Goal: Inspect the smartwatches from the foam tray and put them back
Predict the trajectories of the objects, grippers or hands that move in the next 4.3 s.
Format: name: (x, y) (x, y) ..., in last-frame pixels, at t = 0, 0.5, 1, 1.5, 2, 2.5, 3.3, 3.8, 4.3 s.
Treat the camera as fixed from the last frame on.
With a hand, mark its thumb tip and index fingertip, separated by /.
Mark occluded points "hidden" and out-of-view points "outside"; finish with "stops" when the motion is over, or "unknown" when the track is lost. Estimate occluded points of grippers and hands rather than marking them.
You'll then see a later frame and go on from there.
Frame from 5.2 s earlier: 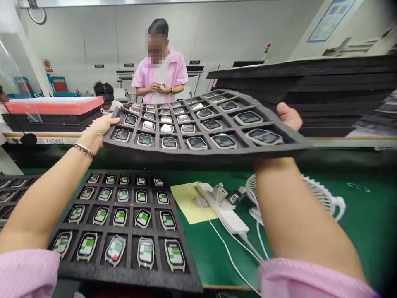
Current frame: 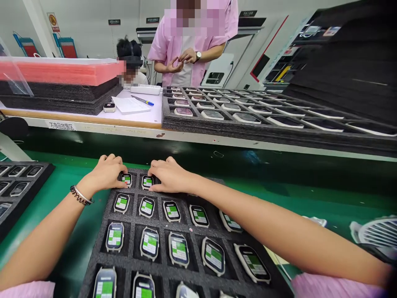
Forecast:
silver square smartwatch: (125, 179) (141, 161) (156, 166) (158, 173) (160, 175) (159, 175) (167, 183) (164, 194) (157, 213)
silver square smartwatch: (148, 181) (170, 163) (175, 167) (176, 172) (178, 173) (176, 173) (176, 169) (216, 190) hidden
left hand: (125, 184)/(125, 175) (149, 173)/(139, 156) (167, 176)/(156, 153) (166, 171)/(159, 164) (165, 175)/(160, 165) (163, 174)/(160, 166) (181, 205)/(178, 171) unknown
right hand: (150, 189)/(150, 179) (172, 177)/(171, 158) (180, 177)/(172, 160) (176, 171)/(171, 164) (175, 173)/(173, 165) (176, 178)/(172, 166) (178, 180)/(173, 160) unknown

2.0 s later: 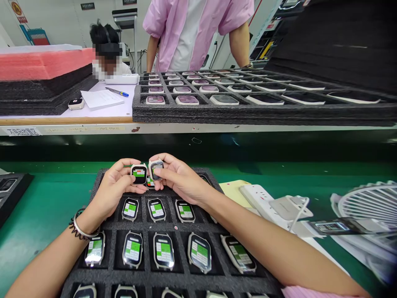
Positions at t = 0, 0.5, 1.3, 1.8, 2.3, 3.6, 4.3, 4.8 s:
silver square smartwatch: (139, 175) (138, 174) (140, 186) (129, 203) (106, 238) (144, 187) stops
silver square smartwatch: (156, 170) (155, 171) (152, 167) (184, 191) hidden (169, 185) stops
left hand: (140, 176)/(138, 164) (139, 174)/(137, 165) (151, 211)/(148, 171) unknown
right hand: (151, 172)/(150, 163) (152, 177)/(149, 164) (152, 180)/(147, 157) unknown

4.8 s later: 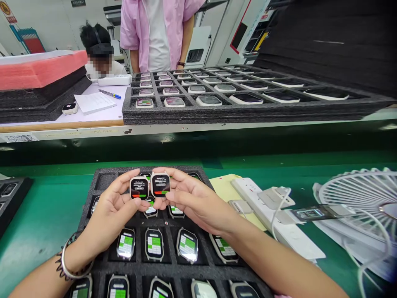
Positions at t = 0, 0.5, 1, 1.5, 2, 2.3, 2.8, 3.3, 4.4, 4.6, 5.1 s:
silver square smartwatch: (139, 188) (137, 189) (138, 192) (144, 200) (142, 197) (135, 176) (106, 44) outside (115, 106) (129, 160) (135, 173)
silver square smartwatch: (161, 185) (159, 187) (160, 189) (163, 194) (161, 191) (156, 175) (158, 42) hidden (159, 99) (155, 156) (155, 172)
left hand: (144, 196)/(139, 171) (143, 196)/(138, 175) (144, 198)/(139, 179) (144, 198)/(144, 186) (145, 198)/(143, 184) (138, 182)/(136, 160) (129, 75)/outside unknown
right hand: (162, 197)/(153, 174) (162, 200)/(152, 176) (160, 203)/(152, 178) (157, 199)/(153, 185) (156, 202)/(152, 183) (160, 164)/(149, 160) (167, 4)/(150, 4) unknown

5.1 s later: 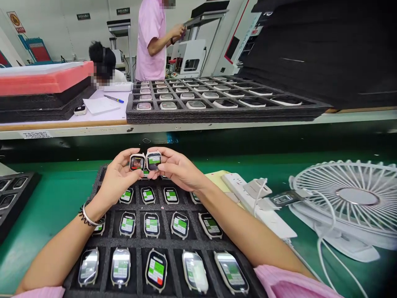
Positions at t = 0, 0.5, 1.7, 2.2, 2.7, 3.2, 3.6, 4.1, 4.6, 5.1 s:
silver square smartwatch: (137, 162) (137, 163) (139, 166) (139, 166) (142, 166) (138, 165) (112, 168) (107, 171) stops
silver square smartwatch: (154, 161) (154, 161) (155, 164) (156, 164) (160, 163) (157, 162) (142, 171) (125, 173) stops
silver square smartwatch: (145, 174) (145, 174) (145, 174) (145, 174) (145, 174) (145, 174) (145, 174) (145, 174) (145, 173) (142, 161)
silver square smartwatch: (165, 176) hidden hidden hidden hidden hidden hidden hidden (166, 173) (163, 162)
left hand: (144, 172)/(138, 151) (144, 170)/(138, 154) (143, 168)/(140, 157) (141, 168)/(139, 158) (139, 164)/(141, 159) (146, 177)/(139, 158) (118, 175)/(116, 165) (113, 176)/(113, 158) (145, 179)/(143, 172) (148, 172)/(140, 158)
right hand: (155, 168)/(148, 151) (155, 169)/(148, 153) (155, 170)/(149, 156) (156, 169)/(151, 157) (157, 167)/(155, 158) (158, 171)/(153, 154) (142, 181)/(138, 168) (132, 168)/(130, 152) (167, 178)/(167, 171) (161, 173)/(160, 160)

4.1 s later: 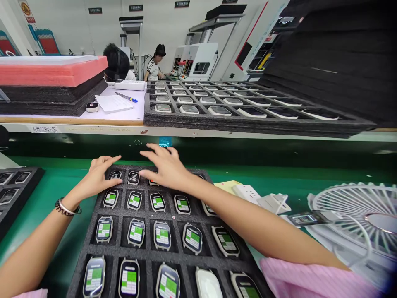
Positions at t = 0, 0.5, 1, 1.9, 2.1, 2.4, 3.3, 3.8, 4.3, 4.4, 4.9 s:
silver square smartwatch: (153, 180) (154, 177) (156, 166) (149, 178) (150, 179) (151, 179) (149, 179) outside (126, 207) (142, 198) (142, 171)
silver square smartwatch: hidden (177, 179) (178, 168) (170, 177) (170, 177) (170, 177) (168, 176) (170, 178) outside hidden (187, 169)
left hand: (121, 178)/(122, 159) (154, 184)/(152, 176) (163, 179)/(155, 162) (153, 172)/(149, 171) (155, 178)/(151, 171) stops
right hand: (142, 171)/(141, 154) (178, 184)/(177, 177) (175, 180)/(175, 166) (169, 169)/(164, 171) (166, 178)/(163, 171) (166, 180)/(163, 172) (167, 184)/(162, 170) (173, 195)/(162, 167) unknown

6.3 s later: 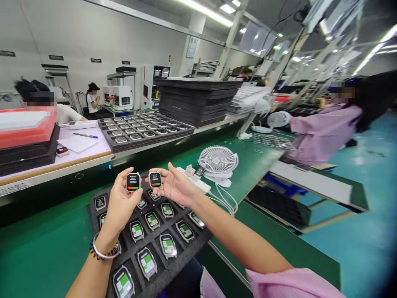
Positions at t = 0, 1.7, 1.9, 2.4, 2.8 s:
silver square smartwatch: (133, 181) (148, 180) (145, 183) (143, 187) (146, 189)
left hand: (147, 189)/(134, 169) (138, 190)/(124, 166) (146, 176)/(135, 169) (152, 192)/(137, 176) (153, 193)/(142, 181)

